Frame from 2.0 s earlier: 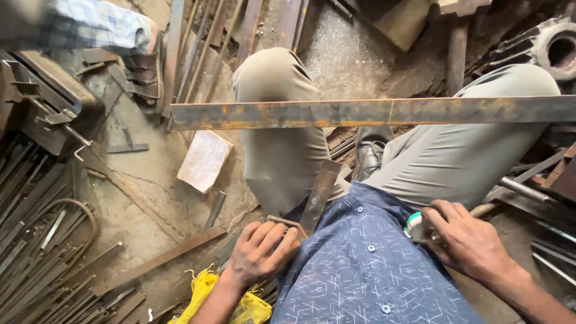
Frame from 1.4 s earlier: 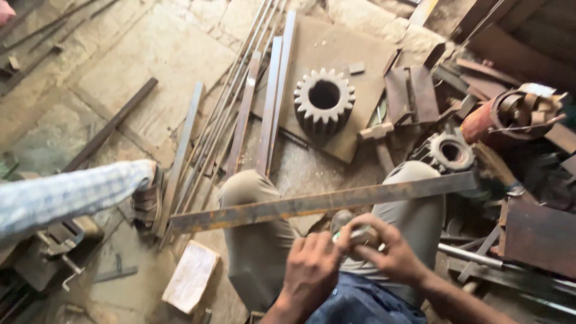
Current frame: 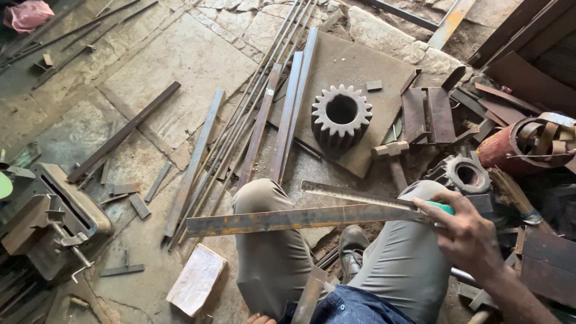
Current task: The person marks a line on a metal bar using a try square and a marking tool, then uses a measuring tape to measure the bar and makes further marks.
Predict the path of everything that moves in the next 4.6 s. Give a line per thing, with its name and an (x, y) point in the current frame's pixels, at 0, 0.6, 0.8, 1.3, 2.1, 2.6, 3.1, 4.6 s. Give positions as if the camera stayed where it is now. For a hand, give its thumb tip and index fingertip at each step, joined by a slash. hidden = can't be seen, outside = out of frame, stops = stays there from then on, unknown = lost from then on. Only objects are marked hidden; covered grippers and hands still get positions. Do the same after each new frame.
steel try square: (309, 299) (275, 215) (279, 204) (282, 200) (287, 198) (288, 196) (295, 195) (295, 194)
green and white tape measure: (439, 212) (457, 209) (461, 218) (463, 219) (441, 223) (435, 216) (442, 215) (442, 215)
left hand: (281, 292)/(276, 286) (258, 267)/(266, 241) (260, 252)/(267, 227) (262, 247)/(269, 222) (264, 245)/(274, 222) (269, 244)/(277, 220) (274, 242)/(282, 219) (273, 244)/(285, 219)
right hand: (442, 226)/(417, 200) (456, 227)/(438, 199) (451, 225)/(440, 209) (458, 226)/(443, 212) (455, 251)/(427, 220) (447, 234)/(419, 210) (455, 242)/(425, 210) (452, 240)/(427, 211)

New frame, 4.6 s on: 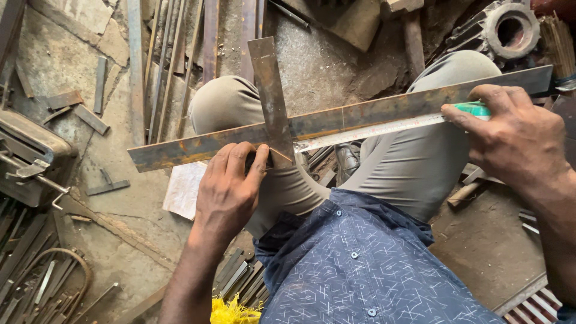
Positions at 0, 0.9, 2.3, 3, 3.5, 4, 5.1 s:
steel try square: (273, 110) (274, 110) (268, 117) (269, 118) (269, 117) (269, 117) (231, 126)
green and white tape measure: (472, 112) (473, 113) (399, 225) (399, 225) (399, 225) (399, 225) (408, 225)
white chalk marking stick: hidden hidden (351, 149) (326, 130) (313, 130) (312, 132) hidden
left hand: (253, 176)/(264, 145) (254, 175)/(264, 145) (252, 180)/(255, 150) (253, 181)/(256, 151) (253, 181)/(255, 152) (254, 180)/(255, 151) (217, 190)/(220, 161)
right hand: (477, 140)/(449, 108) (476, 139)/(449, 109) (359, 162)/(346, 143) (322, 133)/(317, 123) (308, 130)/(302, 122) (310, 133)/(302, 123) (419, 238)/(402, 206)

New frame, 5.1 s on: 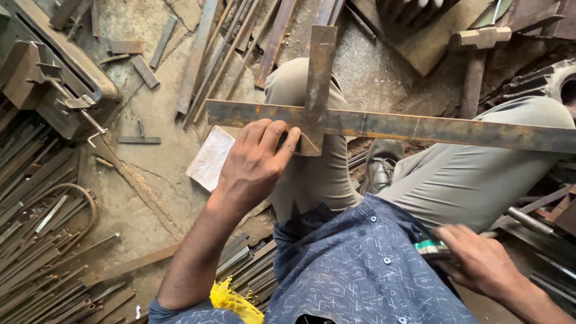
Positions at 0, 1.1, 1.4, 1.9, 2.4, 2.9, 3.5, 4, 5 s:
steel try square: (317, 97) (312, 98) (307, 93) (309, 92) (308, 93) (305, 92) (305, 93) (304, 93) (294, 99)
green and white tape measure: (433, 248) (539, 148) (540, 160) (487, 155) (482, 152) (480, 150) (480, 150) (479, 149) (355, 127)
left hand: (282, 155)/(294, 128) (288, 171)/(289, 134) (274, 153)/(285, 123) (276, 150)/(289, 122) (273, 152)/(288, 125) (271, 152)/(285, 124) (270, 150)/(287, 125) (269, 151)/(286, 124) (267, 158)/(275, 131)
right hand: (441, 264)/(433, 228) (506, 180)/(501, 136) (515, 192)/(511, 148) (486, 163)/(467, 145) (484, 162)/(459, 139) (484, 161)/(458, 138) (484, 158)/(459, 137) (481, 157)/(458, 137) (366, 140)/(348, 118)

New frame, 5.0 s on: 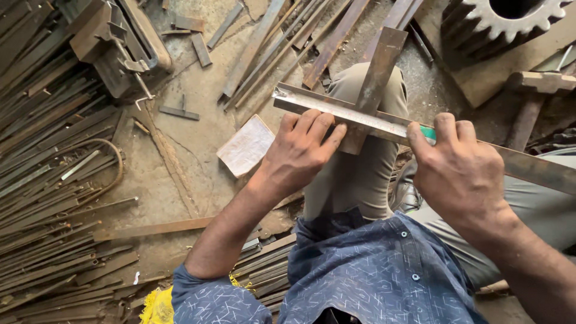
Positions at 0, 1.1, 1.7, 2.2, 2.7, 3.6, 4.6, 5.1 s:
steel try square: (370, 96) (382, 95) (382, 94) (380, 95) (379, 96) (377, 97) (362, 114) (359, 112)
green and white tape measure: (427, 136) (553, 204) (547, 190) (549, 189) (549, 191) (465, 274) stops
white chalk marking stick: hidden hidden hidden hidden hidden (529, 225) (414, 137) (407, 134)
left hand: (326, 147)/(341, 123) (333, 146)/(351, 122) (333, 145)/(354, 121) (331, 145)/(354, 123) (332, 144)/(353, 121) (327, 144)/(348, 122) (325, 155)/(337, 134) (317, 153)/(336, 132)
right hand: (431, 151)/(418, 126) (542, 215)/(525, 191) (542, 202)/(519, 175) (542, 199)/(523, 174) (546, 203)/(521, 176) (505, 224)/(476, 215) (401, 139)/(402, 126) (397, 136)/(401, 124)

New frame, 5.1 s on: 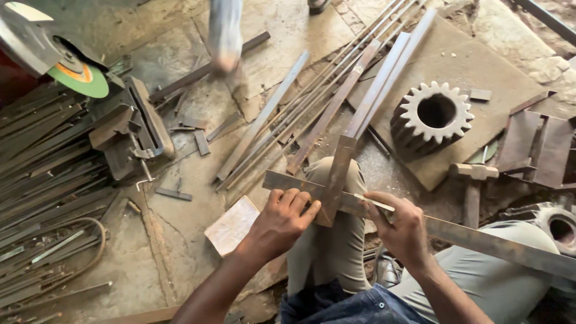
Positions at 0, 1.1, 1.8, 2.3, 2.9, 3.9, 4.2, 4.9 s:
steel try square: (335, 184) (340, 177) (340, 177) (328, 173) (246, 172) (312, 189) (272, 172) (309, 165)
green and white tape measure: outside outside outside outside outside (432, 244) (519, 261) (521, 260)
white chalk marking stick: (374, 202) (366, 197) (362, 202) (454, 282) hidden (452, 277) (533, 277) (514, 280)
left hand: (302, 219)/(317, 201) (307, 213)/(318, 196) (306, 214)/(319, 196) (299, 214)/(308, 195) (259, 229)/(251, 200) (304, 236)/(317, 222) (257, 215)/(272, 199) (280, 202)/(290, 184)
right hand: (366, 204)/(368, 194) (359, 198)/(359, 190) (354, 202)/(354, 195) (439, 286)/(426, 286) outside/(445, 322) (433, 255)/(435, 232) (505, 270)/(500, 246) (505, 303)/(505, 249)

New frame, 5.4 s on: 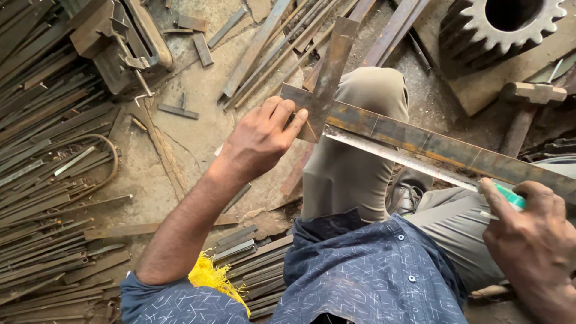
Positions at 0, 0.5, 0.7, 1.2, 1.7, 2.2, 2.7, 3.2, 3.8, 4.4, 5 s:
green and white tape measure: (508, 198) (512, 190) (513, 186) (514, 184) (512, 184) (515, 178) (457, 163) (454, 163) (510, 197) (507, 187) (508, 186)
white chalk marking stick: (490, 216) (489, 207) (488, 203) (487, 203) (487, 203) (490, 197) (442, 181) (444, 179) (498, 217) (492, 205) (492, 204)
right hand: (503, 214)/(489, 186) (508, 203)/(489, 179) (510, 202)/(488, 176) (509, 200)/(486, 172) (507, 197)/(486, 174) (490, 199)/(484, 161) (456, 176)/(440, 146) (460, 176)/(440, 147) (506, 217)/(492, 184) (503, 204)/(483, 172) (505, 204)/(485, 174)

